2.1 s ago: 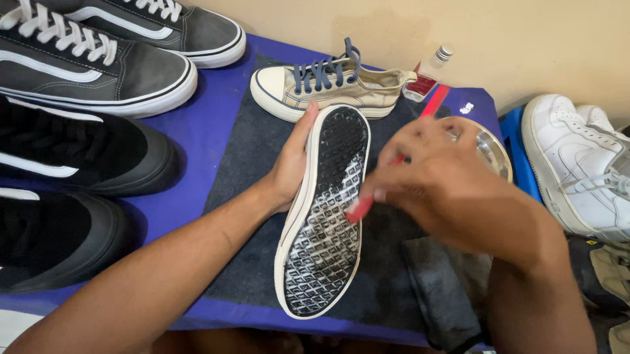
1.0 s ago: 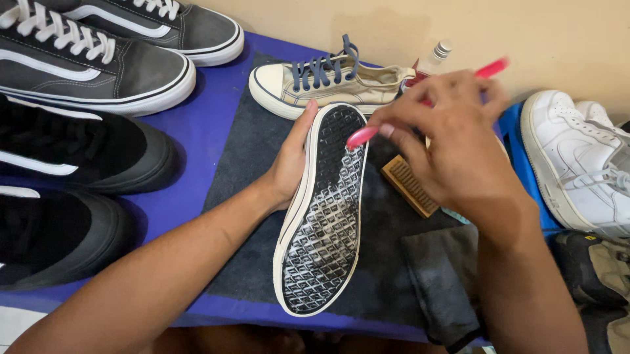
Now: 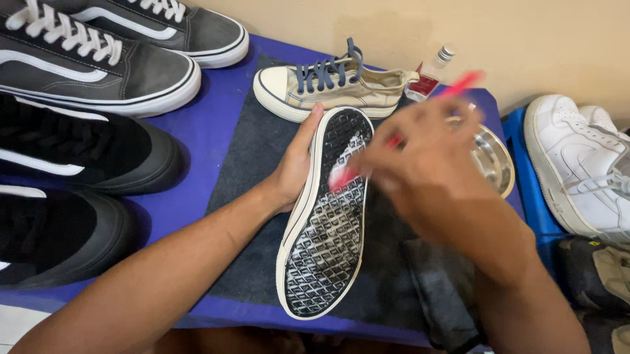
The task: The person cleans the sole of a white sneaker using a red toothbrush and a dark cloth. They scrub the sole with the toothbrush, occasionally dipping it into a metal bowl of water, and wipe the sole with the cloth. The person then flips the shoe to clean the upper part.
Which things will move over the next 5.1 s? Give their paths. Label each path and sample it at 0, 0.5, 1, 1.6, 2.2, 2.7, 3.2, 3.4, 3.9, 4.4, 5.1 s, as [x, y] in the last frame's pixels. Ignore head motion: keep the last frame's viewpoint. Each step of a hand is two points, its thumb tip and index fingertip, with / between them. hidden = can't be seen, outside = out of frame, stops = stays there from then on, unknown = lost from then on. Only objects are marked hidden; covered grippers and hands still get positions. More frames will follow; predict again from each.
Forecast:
white sneaker with black tread: [326, 211] [326, 211] [325, 213] [325, 212] [328, 212] [328, 213] [330, 215] [330, 215] [293, 235] [292, 244] [289, 241]
red toothbrush: [403, 134] [408, 123] [383, 147] [400, 121] [418, 91] [420, 94] [407, 107] [412, 110] [426, 146] [423, 158] [415, 158]
left hand: [321, 107]/[362, 140] [321, 106]/[369, 125] [323, 110]/[370, 131] [321, 107]/[370, 121] [328, 109]/[372, 135] [328, 109]/[369, 133] [334, 113]/[376, 135] [333, 111]/[371, 137] [359, 139]/[361, 180] [362, 153]/[366, 187] [356, 154]/[364, 199]
right hand: [367, 170]/[356, 170] [363, 163]/[349, 163] [360, 180]/[348, 183] [363, 172]/[349, 172] [373, 118]/[360, 118] [378, 128]/[355, 127] [379, 132]/[364, 129] [384, 128]/[370, 124] [389, 173]/[394, 173] [378, 198]/[398, 184] [374, 203]/[403, 178]

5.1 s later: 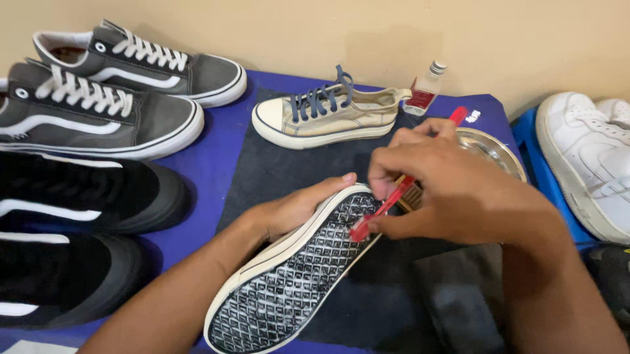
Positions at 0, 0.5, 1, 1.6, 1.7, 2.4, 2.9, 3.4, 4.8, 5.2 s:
red toothbrush: [408, 180] [412, 174] [421, 160] [409, 167] [423, 161] [404, 186] [425, 175] [440, 183] [410, 179] [407, 187]
left hand: [353, 178]/[367, 221] [353, 182]/[363, 215] [351, 180]/[353, 212] [352, 180]/[364, 209] [353, 179]/[364, 209] [352, 182]/[363, 207] [353, 178]/[362, 211] [354, 179]/[362, 221] [352, 204]/[365, 192] [353, 189]/[356, 212]
right hand: [371, 228]/[397, 201] [368, 221]/[396, 194] [368, 207]/[402, 185] [360, 217]/[390, 194] [369, 208]/[399, 183] [351, 231]/[376, 205] [360, 222]/[390, 209] [393, 225]/[416, 218] [348, 223]/[373, 220] [348, 229]/[366, 220]

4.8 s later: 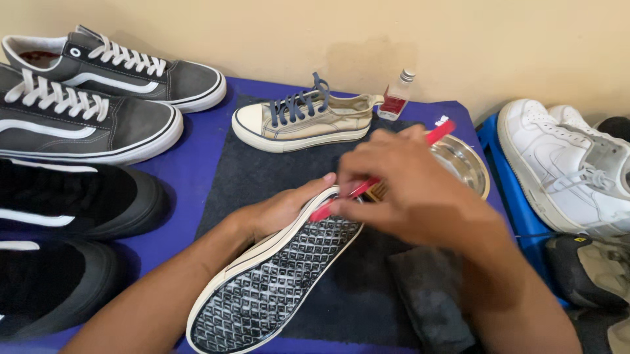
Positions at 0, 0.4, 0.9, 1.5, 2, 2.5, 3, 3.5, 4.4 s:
red toothbrush: [381, 174] [378, 181] [382, 184] [400, 169] [424, 178] [419, 169] [447, 172] [484, 165] [455, 166]
left hand: [330, 203]/[342, 191] [331, 189]/[334, 211] [333, 180]/[337, 215] [332, 178]/[335, 213] [331, 177]/[337, 213] [333, 179]/[344, 214] stops
right hand: [325, 217]/[348, 214] [325, 223]/[342, 214] [340, 221]/[356, 216] [348, 198]/[366, 196] [388, 206]/[398, 216] [370, 201]/[378, 203] [402, 197]/[408, 207] [427, 170]/[433, 168] [415, 174]/[415, 183]

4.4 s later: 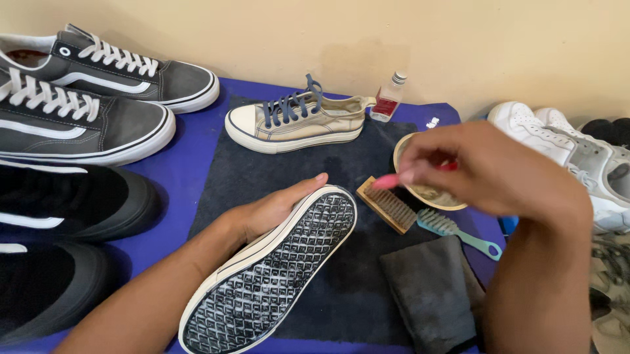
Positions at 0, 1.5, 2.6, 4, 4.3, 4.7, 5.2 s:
white sneaker with black tread: [269, 272] [268, 270] [270, 270] [291, 248] stops
red toothbrush: [445, 167] [392, 172] [408, 190] [357, 180] [359, 173] [346, 185] [329, 213]
left hand: [325, 178]/[336, 216] [321, 176]/[338, 208] [323, 177]/[330, 213] [293, 144]/[327, 162] [295, 145]/[329, 163] [295, 145]/[326, 159] [296, 145]/[324, 170]
right hand: [407, 174]/[406, 184] [336, 206]/[337, 206] [361, 211]/[362, 214] [311, 214]/[310, 212] [306, 213]/[306, 211] [301, 228]/[304, 228] [284, 255]/[289, 255]

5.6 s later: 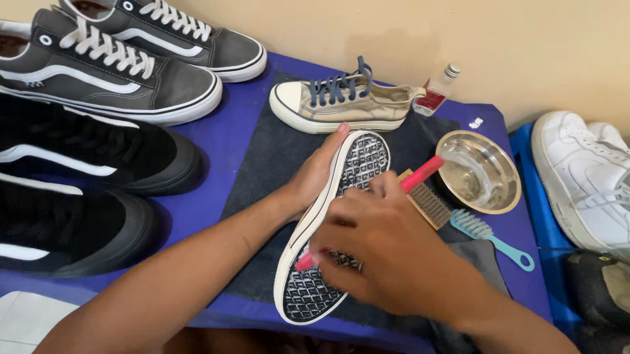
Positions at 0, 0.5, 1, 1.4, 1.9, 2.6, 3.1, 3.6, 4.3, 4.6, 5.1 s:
red toothbrush: [369, 213] [341, 236] [378, 243] [418, 192] [423, 175] [420, 154] [476, 147] [413, 251] [407, 274] stops
dark gray cloth: [472, 280] [472, 280] [472, 280] [472, 280] [472, 280] [472, 280] [472, 280] [472, 280] [472, 280] [480, 343] [538, 219]
right hand: [312, 259]/[323, 259] [297, 279]/[305, 285] [331, 292]/[351, 293] [359, 240]/[363, 240] [371, 217]/[365, 217] [357, 179]/[350, 178] [388, 168]/[383, 167] [390, 253]/[376, 247] [438, 312]/[442, 243] [444, 311]/[475, 298] [530, 215]/[579, 210]

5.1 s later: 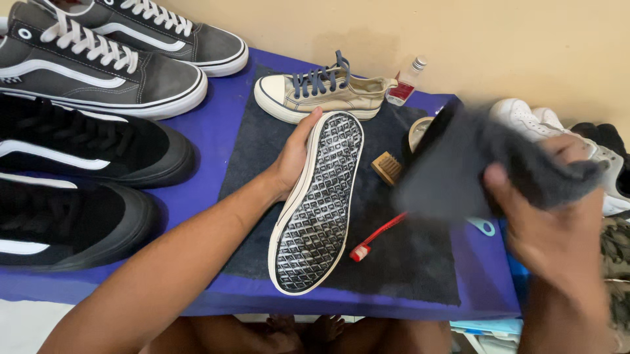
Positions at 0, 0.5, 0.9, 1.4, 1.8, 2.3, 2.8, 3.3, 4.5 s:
dark gray cloth: [487, 162] [318, 163] [305, 336] [484, 163] [315, 216] [298, 244] [333, 195] [337, 181] [337, 214]
left hand: [321, 110]/[346, 137] [311, 121]/[328, 114] [309, 107]/[326, 126] [313, 106]/[338, 128] [312, 106]/[334, 118] [315, 107]/[334, 123] [330, 108]/[339, 133] [329, 111]/[351, 123] [331, 111]/[348, 128]
right hand: [486, 180]/[522, 172] [325, 191]/[310, 152] [294, 338]/[289, 328] [450, 178]/[483, 174] [318, 225]/[306, 192] [296, 245]/[293, 243] [307, 214]/[333, 202] [330, 174]/[343, 178] [318, 206]/[339, 197]

